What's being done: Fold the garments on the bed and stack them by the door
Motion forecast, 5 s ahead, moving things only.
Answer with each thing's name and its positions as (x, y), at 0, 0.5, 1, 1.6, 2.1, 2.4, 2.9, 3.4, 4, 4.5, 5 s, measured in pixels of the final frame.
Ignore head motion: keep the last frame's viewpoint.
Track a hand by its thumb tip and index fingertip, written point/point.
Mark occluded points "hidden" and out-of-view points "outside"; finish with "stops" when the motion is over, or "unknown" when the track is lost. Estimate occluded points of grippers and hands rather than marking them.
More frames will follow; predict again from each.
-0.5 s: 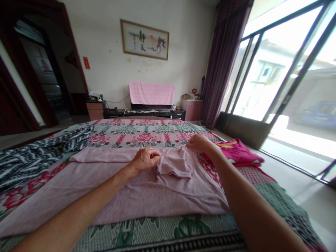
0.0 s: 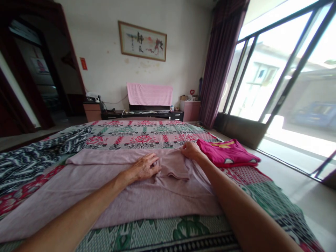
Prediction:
light pink T-shirt: (136, 186) (136, 186) (136, 186) (137, 187) (136, 187) (137, 185) (132, 180) (131, 178) (130, 178) (132, 177) (126, 180)
left hand: (160, 167)/(161, 162) (161, 169)/(160, 164) (161, 169)/(160, 163) (160, 168)/(159, 164) (160, 169)/(159, 163) (160, 155)/(160, 153) (166, 147)/(165, 149) (169, 145)/(169, 147) (170, 147)/(170, 149) (176, 156)/(178, 156) (168, 174)/(170, 171)
right hand: (183, 151)/(183, 151) (184, 147)/(187, 149) (189, 148)/(189, 148) (188, 145)/(188, 147) (182, 148)/(180, 149) (185, 151)/(182, 152) (187, 149)/(183, 151) (186, 147)/(183, 147) (185, 147)/(183, 148) (189, 147)/(184, 146) (184, 154)/(184, 155)

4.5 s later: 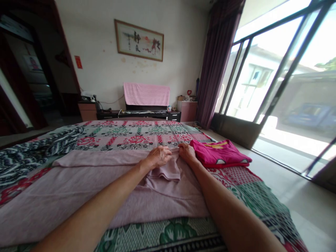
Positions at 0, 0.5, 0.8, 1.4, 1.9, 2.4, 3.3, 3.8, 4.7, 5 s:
light pink T-shirt: (123, 179) (116, 183) (116, 182) (116, 184) (115, 184) (119, 181) (124, 185) (125, 178) (129, 179) (125, 177)
left hand: (169, 157)/(171, 157) (160, 176)/(162, 172) (156, 175)/(162, 171) (153, 175)/(159, 168) (152, 171)/(150, 178) (147, 174)/(154, 171) (36, 188)/(19, 206) (15, 206)/(0, 218) (9, 209)/outside (11, 199)/(11, 201)
right hand: (182, 148)/(178, 146) (177, 155)/(177, 156) (177, 160)/(176, 157) (172, 159)/(170, 155) (171, 160)/(170, 156) (167, 162)/(170, 156) (145, 158)/(140, 153) (59, 164)/(62, 161) (43, 174)/(55, 164) unknown

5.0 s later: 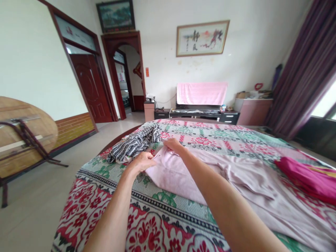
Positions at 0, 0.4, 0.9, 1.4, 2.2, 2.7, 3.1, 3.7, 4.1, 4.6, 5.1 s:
light pink T-shirt: (216, 175) (232, 185) (230, 183) (231, 185) (227, 183) (227, 182) (213, 180) (216, 180) stops
left hand: (155, 165)/(153, 165) (191, 184)/(194, 184) (196, 186)/(196, 188) (201, 191)/(199, 188) (178, 183)/(170, 185) (175, 178)/(170, 177) (169, 164)/(168, 162) (212, 188)/(212, 185) (214, 193)/(214, 190) (219, 196)/(217, 192) (204, 182)/(201, 169)

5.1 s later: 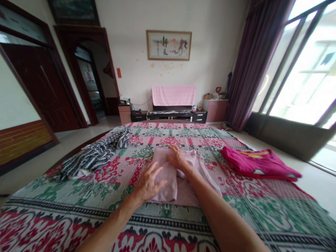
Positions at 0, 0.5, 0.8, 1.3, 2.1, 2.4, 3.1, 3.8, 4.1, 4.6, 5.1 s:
light pink T-shirt: (176, 176) (177, 176) (176, 175) (177, 176) (171, 168) (168, 173) (167, 176) (166, 177) (165, 171) (171, 172) (166, 173)
left hand: (163, 180)/(162, 168) (167, 189)/(164, 172) (166, 188)/(165, 173) (210, 208)/(207, 200) (196, 183)/(198, 185) (158, 189)/(157, 193) unknown
right hand: (169, 155)/(168, 147) (167, 158)/(167, 154) (182, 155)/(179, 151) (200, 154)/(200, 157) (196, 147)/(198, 153) (174, 138)/(177, 143) (173, 146)/(170, 145) (171, 150)/(175, 153) (183, 152)/(185, 154) (195, 162)/(195, 162) (178, 159)/(174, 157)

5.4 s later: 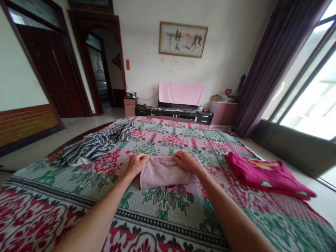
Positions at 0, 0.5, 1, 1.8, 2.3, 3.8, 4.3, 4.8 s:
light pink T-shirt: (165, 173) (165, 172) (169, 171) (171, 172) (171, 172) (169, 167) stops
left hand: (148, 156)/(148, 160) (147, 156)/(147, 160) (148, 156)/(152, 154) (160, 165)/(161, 161) (160, 166)/(160, 162) (144, 167)/(139, 174) (145, 165)/(142, 171) (146, 166)/(141, 169)
right hand: (175, 157)/(173, 161) (176, 159)/(173, 161) (183, 151)/(179, 150) (182, 157)/(180, 157) (180, 157)/(177, 155) (196, 165)/(199, 171) (195, 166)/(196, 170) (195, 165)/(195, 167)

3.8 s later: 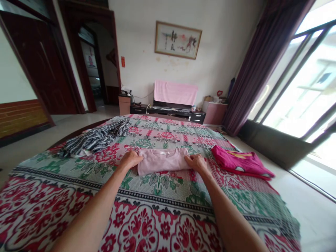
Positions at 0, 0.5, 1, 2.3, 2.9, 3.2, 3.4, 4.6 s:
light pink T-shirt: (164, 161) (162, 162) (162, 161) (226, 154) (228, 158) (236, 158) stops
left hand: (142, 158)/(137, 163) (143, 157)/(140, 162) (143, 156)/(139, 159) (214, 147)/(213, 147) (218, 160)/(218, 156) (173, 157)/(175, 157) (149, 155)/(151, 155) (89, 139)/(87, 139)

